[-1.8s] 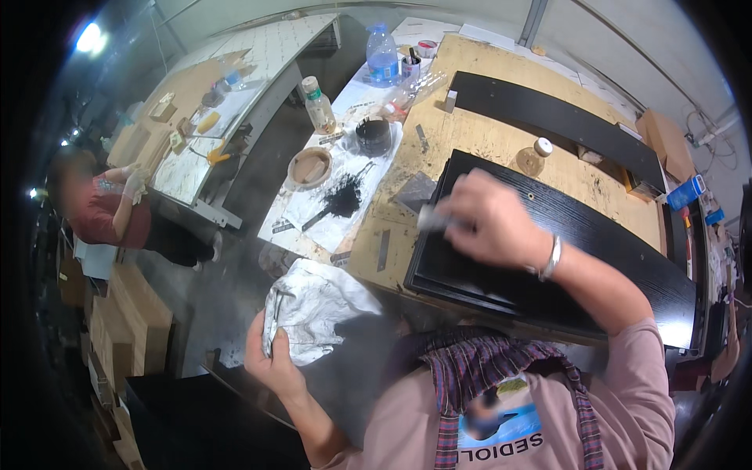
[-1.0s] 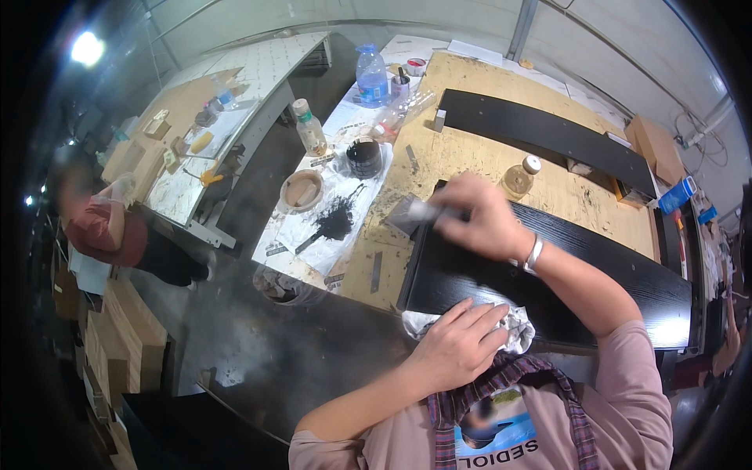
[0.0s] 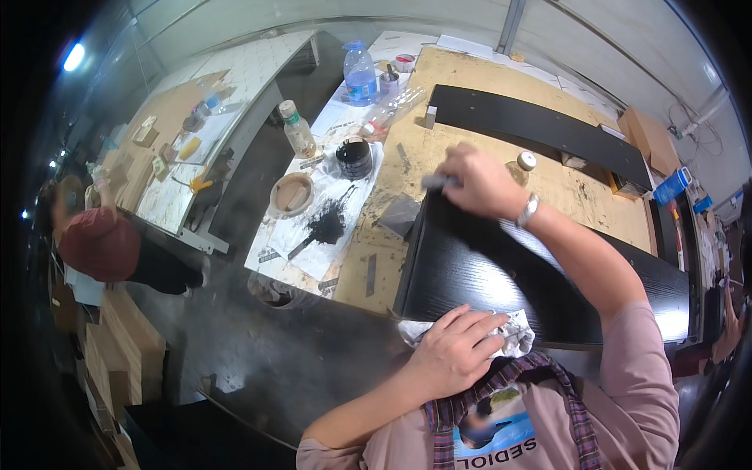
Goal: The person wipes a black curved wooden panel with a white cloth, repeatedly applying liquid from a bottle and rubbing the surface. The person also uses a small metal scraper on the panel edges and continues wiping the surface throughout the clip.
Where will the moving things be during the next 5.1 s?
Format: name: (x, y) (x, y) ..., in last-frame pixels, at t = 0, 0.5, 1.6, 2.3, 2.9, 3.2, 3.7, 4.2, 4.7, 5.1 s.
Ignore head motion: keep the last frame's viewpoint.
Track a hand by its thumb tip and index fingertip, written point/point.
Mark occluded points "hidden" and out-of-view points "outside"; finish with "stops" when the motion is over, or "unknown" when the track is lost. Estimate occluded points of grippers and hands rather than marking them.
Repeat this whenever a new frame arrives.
white cloth: (499, 333) (499, 333) (436, 267) (488, 226) (505, 214) (541, 228) (585, 246) (627, 256) stops
small gray sanding block: (436, 182) (454, 168) (603, 221) (604, 243) (654, 249) (632, 239) (683, 269) (687, 275) (680, 274) (682, 284)
left hand: (486, 357)/(497, 340) (482, 356)/(494, 341) (414, 263)/(422, 236) (483, 271)/(502, 229) (484, 253)/(496, 213) (489, 245)/(500, 209) (578, 268)/(591, 243) (620, 275)/(633, 253) stops
right hand: (451, 189)/(444, 180) (455, 173)/(465, 172) (601, 229)/(605, 235) (616, 251)/(619, 249) (648, 253)/(649, 257) (632, 248)/(632, 249) (681, 270)/(683, 270) (683, 275)/(684, 275) (680, 279)/(680, 273) (682, 292)/(681, 284)

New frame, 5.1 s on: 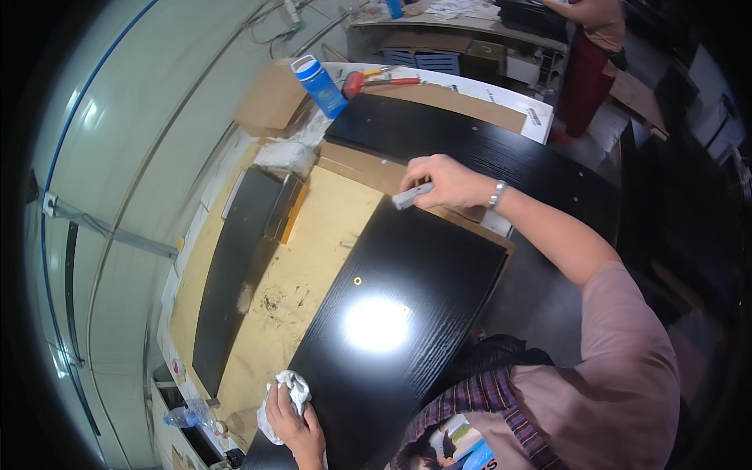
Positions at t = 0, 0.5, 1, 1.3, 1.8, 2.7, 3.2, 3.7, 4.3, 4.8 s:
white cloth: (286, 399) (287, 394) (315, 381) (417, 221) (305, 310) (329, 333) (325, 332) (242, 434) (266, 460) (261, 457)
small gray sanding block: (410, 196) (470, 203) (524, 290) (448, 344) (533, 271) (524, 257) (485, 324) (476, 333) (460, 365) outside
black curved wooden panel: (364, 352) (364, 352) (364, 352) (364, 352) (372, 354) (373, 360) (376, 364) (358, 358) (349, 384) (352, 365)
left hand: (303, 408)/(283, 386) (300, 403)/(281, 381) (303, 386)/(294, 360) (443, 271)/(467, 235) (276, 280)/(281, 269) (295, 301)/(298, 291) (285, 303)/(289, 294) (209, 436)/(201, 426) (241, 456)/(237, 445) (236, 451)/(231, 441)
right hand: (423, 204)/(411, 195) (477, 214)/(462, 200) (527, 302)/(511, 285) (455, 350)/(438, 336) (533, 285)/(532, 266) (524, 267)/(527, 255) (487, 327)/(487, 316) (474, 343)/(478, 338) (448, 379)/(451, 365) outside

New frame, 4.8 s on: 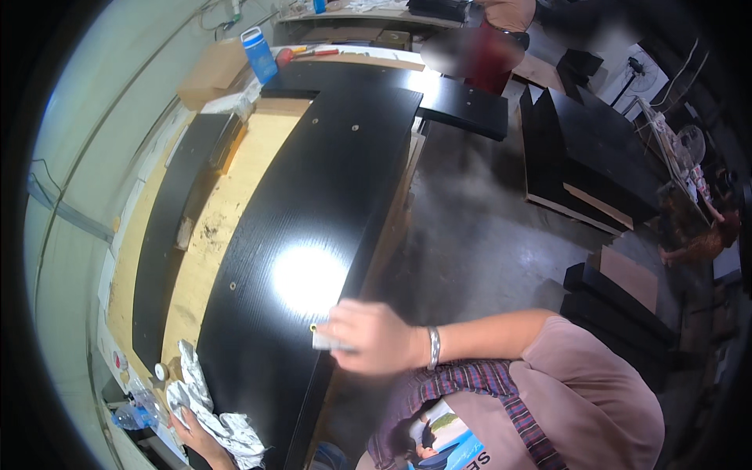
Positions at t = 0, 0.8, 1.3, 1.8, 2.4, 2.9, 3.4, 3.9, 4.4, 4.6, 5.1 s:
white cloth: (211, 414) (208, 401) (217, 399) (218, 402) (229, 422) outside outside (327, 418) (284, 330) (242, 382) (238, 334)
small gray sanding block: (330, 340) outside outside outside outside outside outside outside hidden hidden hidden
black curved wooden panel: (296, 270) (292, 315) (301, 292) (306, 286) (302, 279) (302, 279) (302, 279) (302, 279) (302, 279) (302, 279) (304, 258)
left hand: (179, 406)/(173, 398) (179, 397)/(181, 387) (183, 397)/(182, 385) (182, 399)/(184, 388) (195, 416)/(192, 400) outside outside outside outside (265, 423)/(200, 385) (225, 336)/(208, 308)
right hand: (340, 345)/(321, 327) outside outside outside outside outside outside (332, 417)/(302, 417) (295, 339)/(255, 334) (261, 399)/(203, 367) (339, 320)/(296, 298)

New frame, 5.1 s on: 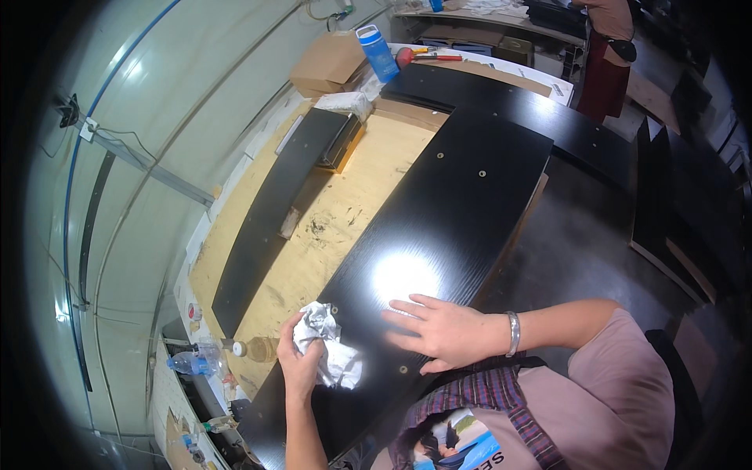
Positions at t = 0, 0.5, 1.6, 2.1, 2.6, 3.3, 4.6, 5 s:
white cloth: (327, 344) (354, 352) (296, 469) (293, 457) (384, 334) (434, 247) (436, 249) (422, 283)
black curved wooden panel: (405, 270) (402, 281) (412, 310) (409, 301) (408, 285) (391, 293) (392, 291) (398, 290)
left hand: (314, 343)/(303, 316) (345, 354)/(329, 329) outside/(288, 467) (307, 460)/(287, 446) (409, 369)/(413, 334) (468, 290)/(502, 263) (485, 272)/(508, 247) (480, 292)/(499, 261)
right hand: (424, 361)/(392, 334) (430, 345)/(407, 334) (442, 345)/(407, 340) (537, 243)/(519, 217) (471, 156)/(470, 130) (462, 159)/(465, 130) stops

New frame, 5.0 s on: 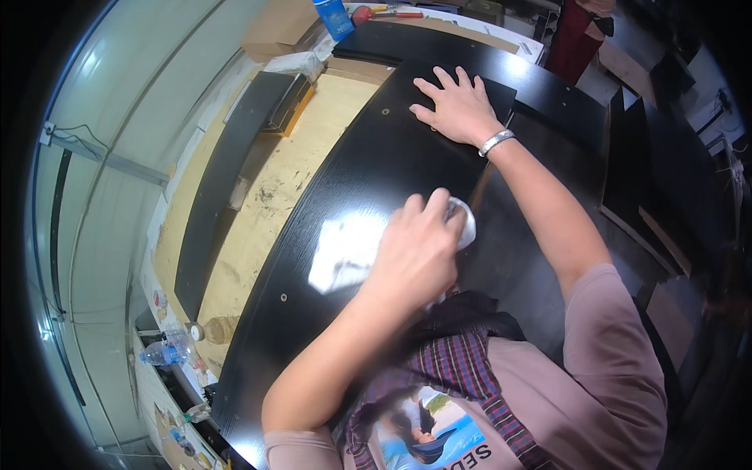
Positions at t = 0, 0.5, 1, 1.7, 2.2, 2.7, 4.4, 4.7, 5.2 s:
white cloth: (370, 247) (284, 425) outside (248, 447) outside outside (318, 264) (426, 191) (469, 234)
black curved wooden panel: (358, 253) (351, 268) (317, 332) (319, 339) (311, 352) (206, 313) (194, 152) (245, 101) (238, 129)
left hand: (436, 257)/(457, 222) (291, 436)/(284, 410) outside (269, 456)/(238, 441) outside outside (328, 215)/(318, 190) (452, 173)/(476, 147) (529, 244)/(548, 230)
right hand: (420, 109)/(424, 80) (436, 158)/(431, 119) (412, 282)/(372, 285) (414, 291)/(391, 293) (407, 294)/(383, 297) (235, 205)/(233, 172) outside outside outside

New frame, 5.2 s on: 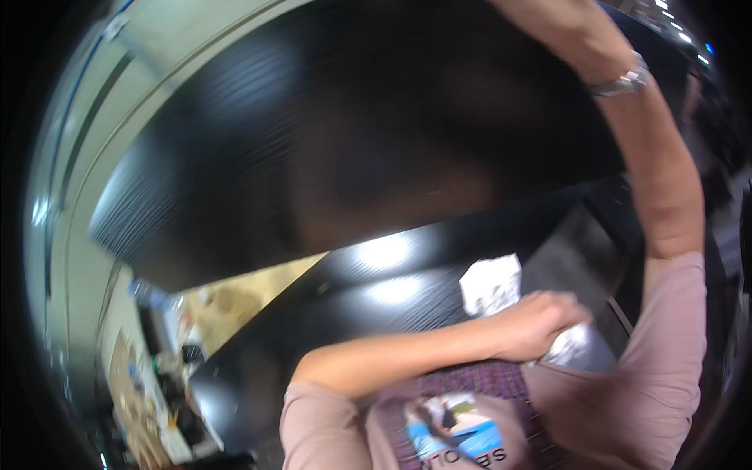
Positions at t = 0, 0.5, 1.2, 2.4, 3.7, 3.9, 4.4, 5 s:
white cloth: (517, 303) (229, 377) outside (218, 446) (204, 391) (204, 391) (204, 392) (219, 444)
black curved wooden panel: (376, 135) (303, 210) (312, 324) (325, 338) (327, 335) (326, 337) (326, 338) (316, 347)
left hand: (563, 327)/(581, 320) (229, 375)/(217, 366) outside (198, 435)/(190, 426) (213, 387)/(194, 383) (213, 387)/(195, 384) (217, 391)/(197, 383) (229, 439)/(217, 432)
right hand: outside (430, 43)/(454, 56) (333, 212)/(358, 213) (324, 260)/(346, 247) stops

